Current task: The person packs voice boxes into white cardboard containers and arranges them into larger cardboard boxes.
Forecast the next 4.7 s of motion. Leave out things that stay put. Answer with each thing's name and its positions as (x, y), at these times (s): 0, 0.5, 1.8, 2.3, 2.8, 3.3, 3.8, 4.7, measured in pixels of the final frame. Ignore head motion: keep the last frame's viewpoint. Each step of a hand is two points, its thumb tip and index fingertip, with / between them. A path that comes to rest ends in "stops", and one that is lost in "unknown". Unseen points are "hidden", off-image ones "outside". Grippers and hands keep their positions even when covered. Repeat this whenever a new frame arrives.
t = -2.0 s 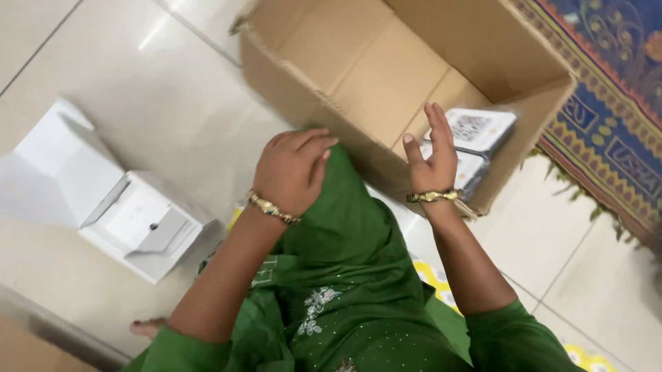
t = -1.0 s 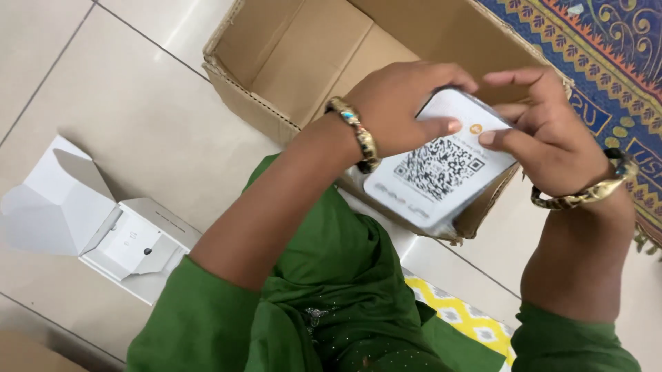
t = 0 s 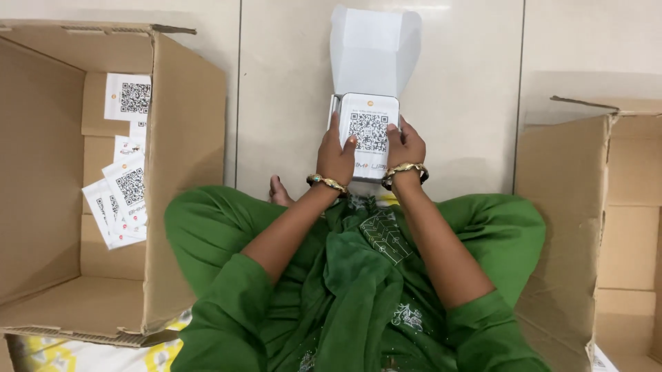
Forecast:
white cardboard product box: (366, 129) (366, 129) (366, 129) (366, 129) (366, 129) (366, 129) (345, 146) (333, 137)
voice box with QR code face: (368, 134) (361, 126) (284, 148) (284, 148) hidden hidden hidden hidden
white QR code card: (130, 188) (130, 188) (119, 188) (108, 193) (43, 161) (309, 139) (303, 144) (265, 155)
left hand: (353, 139)/(332, 113) (360, 162)/(349, 128) (148, 208)/(137, 210) (152, 204)/(145, 207) (174, 182)/(84, 144) (334, 172)/(318, 129) (340, 185)/(324, 137) (309, 149)/(278, 105)
right hand: (391, 125)/(394, 112) (365, 158)/(377, 128) (125, 183)/(152, 185) (138, 186)/(157, 159) (200, 127)/(201, 84) (353, 150)/(366, 126) (415, 45)/(389, 68) (360, 124)/(364, 97)

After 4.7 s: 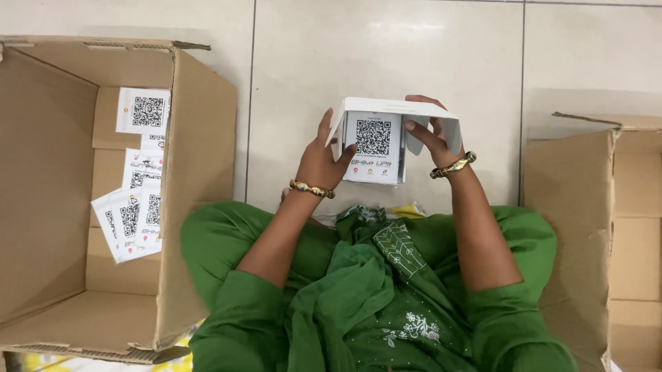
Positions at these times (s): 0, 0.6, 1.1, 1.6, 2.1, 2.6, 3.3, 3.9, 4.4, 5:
white cardboard product box: (374, 139) (374, 139) (375, 138) (373, 144) (375, 132) (374, 132) (378, 88) hidden hidden hidden
left hand: (352, 149)/(326, 107) (350, 158)/(350, 95) (348, 166)/(349, 104) (334, 169)/(337, 130) (356, 179)/(351, 176) (345, 182)/(355, 132) (354, 123)/(380, 117) (330, 134)/(323, 117) (356, 215)/(354, 186) (359, 206)/(356, 187)
right hand: (406, 126)/(410, 101) (405, 131)/(412, 100) (404, 140)/(410, 104) (421, 167)/(405, 143) (392, 187)/(395, 171) (389, 190)/(385, 138) (400, 133)/(380, 126) (405, 140)/(400, 125) (383, 203)/(385, 178) (390, 197)/(392, 175)

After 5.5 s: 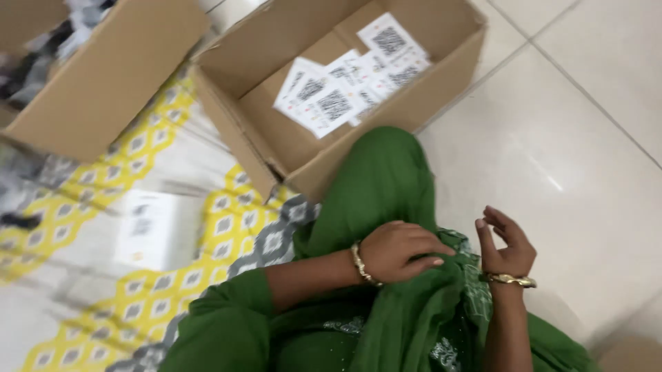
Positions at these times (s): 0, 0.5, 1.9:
white cardboard product box: (155, 229) (201, 264) (605, 256)
left hand: (438, 266)/(449, 254) (179, 276)/(170, 283) (553, 255)/(527, 207)
right hand: (477, 221)/(487, 208) (247, 256)/(252, 225) (570, 295)/(533, 283)

